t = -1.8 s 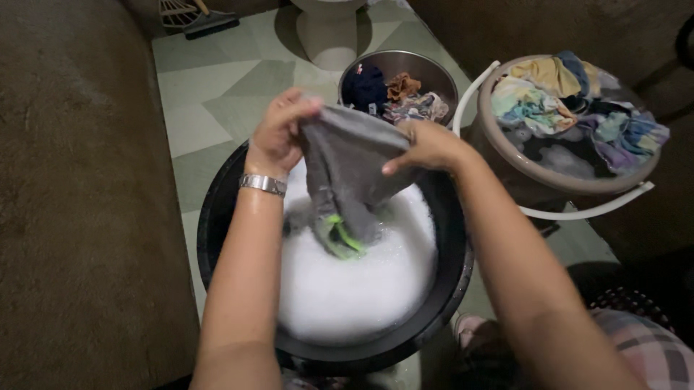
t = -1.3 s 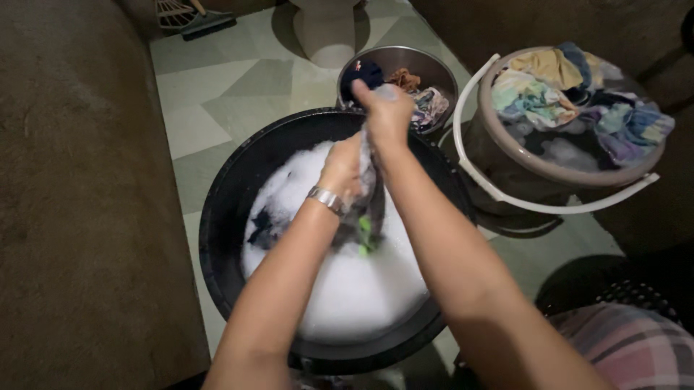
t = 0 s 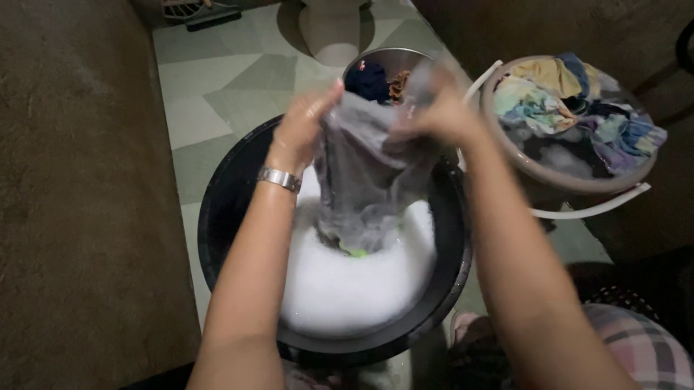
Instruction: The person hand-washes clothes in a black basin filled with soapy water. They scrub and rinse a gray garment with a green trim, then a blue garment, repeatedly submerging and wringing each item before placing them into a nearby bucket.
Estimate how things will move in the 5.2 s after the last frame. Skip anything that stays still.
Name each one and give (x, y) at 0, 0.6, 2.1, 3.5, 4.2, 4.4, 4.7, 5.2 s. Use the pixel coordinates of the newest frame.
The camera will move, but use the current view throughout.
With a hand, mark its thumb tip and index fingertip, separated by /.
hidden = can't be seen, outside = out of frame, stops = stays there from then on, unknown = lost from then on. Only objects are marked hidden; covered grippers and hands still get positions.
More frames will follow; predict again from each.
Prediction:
gray garment with green trim: (367, 168) (367, 179) (397, 129) (349, 211) (387, 129) (401, 121) (361, 172) (370, 176)
left hand: (336, 86)/(333, 109) (364, 130)/(373, 140) (349, 137)/(347, 140) (356, 138)/(365, 143) (377, 161)/(378, 142) (366, 158)/(361, 153) (333, 96)/(340, 97) (367, 123)/(376, 132)
right hand: (392, 128)/(422, 78) (338, 95)/(360, 116) (463, 25)/outside (325, 135)/(345, 146) (448, 43)/(447, 37) (479, 14)/outside (392, 169)/(395, 140) (359, 86)/(373, 107)

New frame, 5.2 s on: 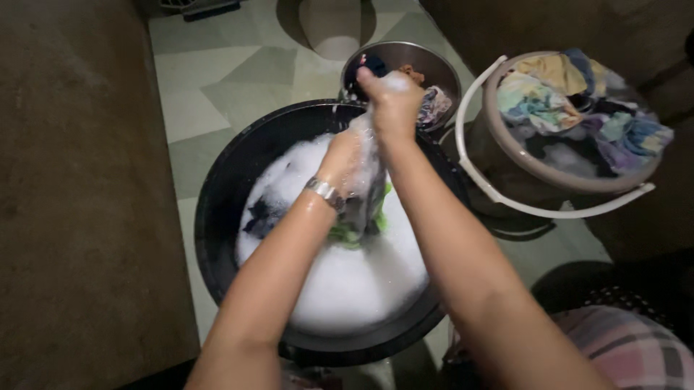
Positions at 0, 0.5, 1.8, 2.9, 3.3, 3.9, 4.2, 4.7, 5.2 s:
gray garment with green trim: (367, 173) (363, 168) (356, 183) (340, 177) (331, 169) (359, 105) (368, 153) (351, 162) (343, 174)
left hand: (363, 119)/(372, 127) (373, 134)/(359, 116) (362, 127)/(371, 133) (347, 119)/(363, 121) (335, 117)/(352, 122) (212, 93)/(281, 79) (353, 97)/(363, 97) (341, 115)/(347, 111) (351, 118)/(355, 125)
right hand: (355, 81)/(369, 102) (397, 77)/(399, 88) (346, 93)/(358, 108) (335, 104)/(335, 89) (312, 119)/(323, 119) outside/(412, 13) (382, 75)/(390, 74) (349, 115)/(347, 112) (320, 113)/(343, 130)

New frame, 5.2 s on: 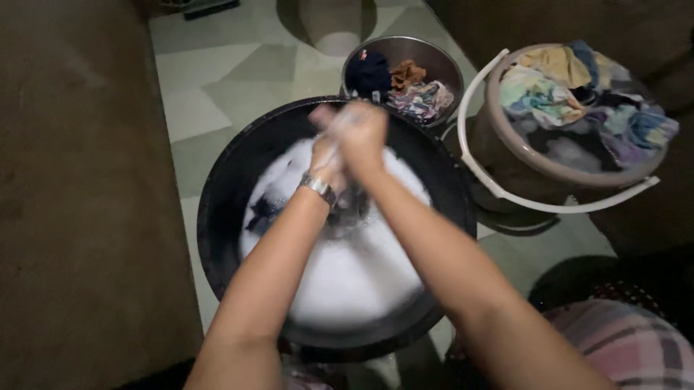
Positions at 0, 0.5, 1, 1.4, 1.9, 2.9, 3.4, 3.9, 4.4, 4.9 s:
gray garment with green trim: (345, 179) (359, 143) (371, 148) (348, 160) (330, 196) (320, 209) (318, 199) (328, 206) (326, 139) (363, 98)
left hand: (351, 122)/(355, 129) (292, 117)/(330, 110) (363, 93)/(381, 91) (327, 116)/(339, 118) (355, 146)/(360, 151) (291, 210)/(265, 184) (330, 240)/(320, 194) (342, 246)/(328, 204) (361, 185)/(319, 152) (302, 94)/(300, 83)
right hand: (319, 120)/(343, 135) (392, 45)/(374, 65) (408, 138)/(411, 121) (347, 138)/(350, 122) (305, 136)/(325, 150) (382, 160)/(388, 159) (336, 227)/(343, 191) (348, 217)/(357, 214) (339, 81)/(322, 103) (468, 47)/(407, 53)

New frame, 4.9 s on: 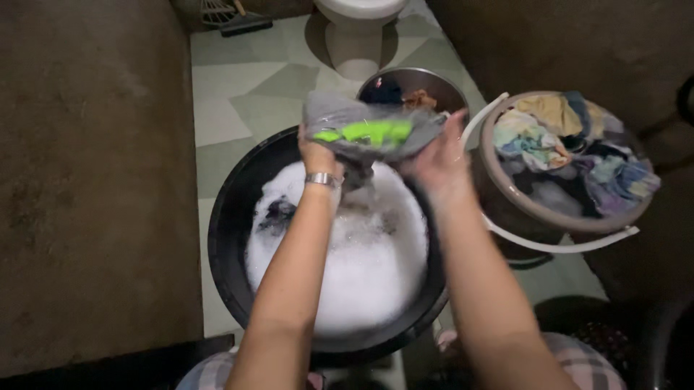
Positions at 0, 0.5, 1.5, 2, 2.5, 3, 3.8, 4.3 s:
gray garment with green trim: (369, 132) (354, 163) (365, 127) (376, 139) (345, 123) (338, 129) (400, 154) (556, 128)
left hand: (318, 121)/(318, 110) (326, 151)/(347, 138) (364, 135)/(350, 82) (384, 181)/(405, 165) (389, 188)/(384, 183) (386, 182)/(394, 177) (381, 152)/(369, 125) (467, 136)/(451, 115)
right hand: (459, 106)/(409, 102) (399, 132)/(371, 143) (413, 111)/(372, 108) (359, 126)/(351, 130) (337, 135)/(351, 127) (333, 137)/(345, 128) (422, 122)/(408, 135) (603, 105)/(593, 102)

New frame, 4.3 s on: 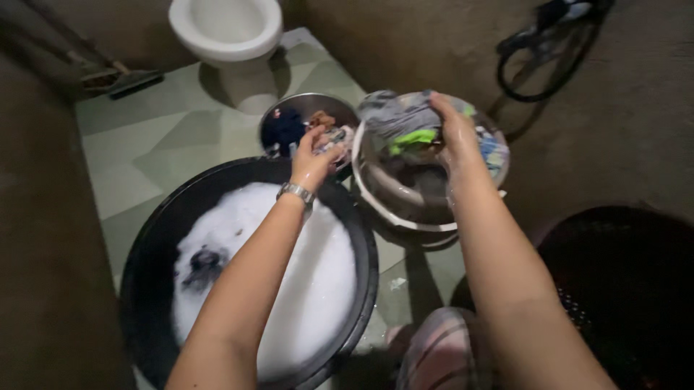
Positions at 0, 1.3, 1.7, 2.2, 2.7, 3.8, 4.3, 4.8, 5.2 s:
gray garment with green trim: (403, 125) (453, 169) stops
blue garment: hidden hidden hidden hidden (200, 190) (276, 241) (252, 214) (249, 231) (255, 240)
left hand: (339, 147)/(323, 130) (190, 221)/(194, 217) (238, 301)/(214, 273) (236, 273)/(226, 265) (183, 223)/(206, 218) (244, 246)/(247, 247) (247, 212)/(256, 212) (254, 202)/(265, 206) (244, 219)/(260, 217)
right hand: (434, 97)/(429, 96) (310, 190)/(313, 172) (281, 264)/(284, 240) (230, 273)/(231, 264) (196, 176)/(190, 162) (298, 238)/(300, 227) (236, 198)/(236, 182) (229, 211)/(239, 208) (239, 218)/(253, 223)

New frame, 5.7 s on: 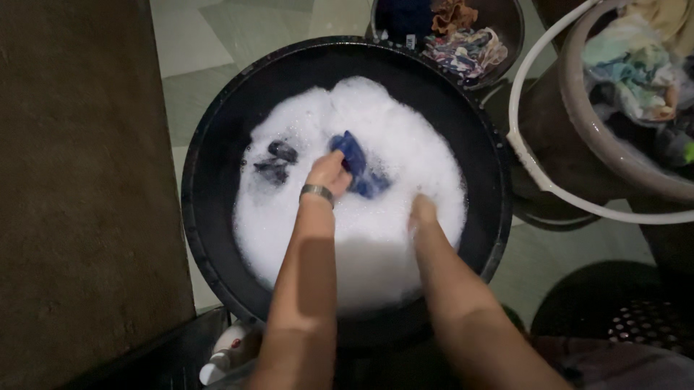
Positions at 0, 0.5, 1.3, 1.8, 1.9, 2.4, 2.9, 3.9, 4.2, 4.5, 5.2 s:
blue garment: (358, 165) (370, 108) (379, 134) (387, 125) (352, 111) (366, 155) (387, 118) (348, 131) (380, 96) (345, 100) (377, 144)
left hand: (341, 149)/(348, 154) (341, 68)/(358, 77) (383, 80)/(397, 92) (357, 83)/(381, 78) (354, 84)/(379, 80) (354, 74)/(379, 85) (391, 107)/(402, 108) (384, 112)/(404, 116) (338, 45)/(376, 52) (272, 27)/(346, 30) (358, 115)/(366, 119)
right hand: (403, 180)/(393, 185) (386, 136)/(388, 114) (368, 49)/(386, 89) (437, 108)/(432, 80) (345, 70)/(371, 92) (345, 58)/(376, 86) (407, 37)/(398, 33) (329, 115)/(366, 137) (459, 70)/(430, 75) (383, 153)/(388, 144) (368, 70)/(392, 109)

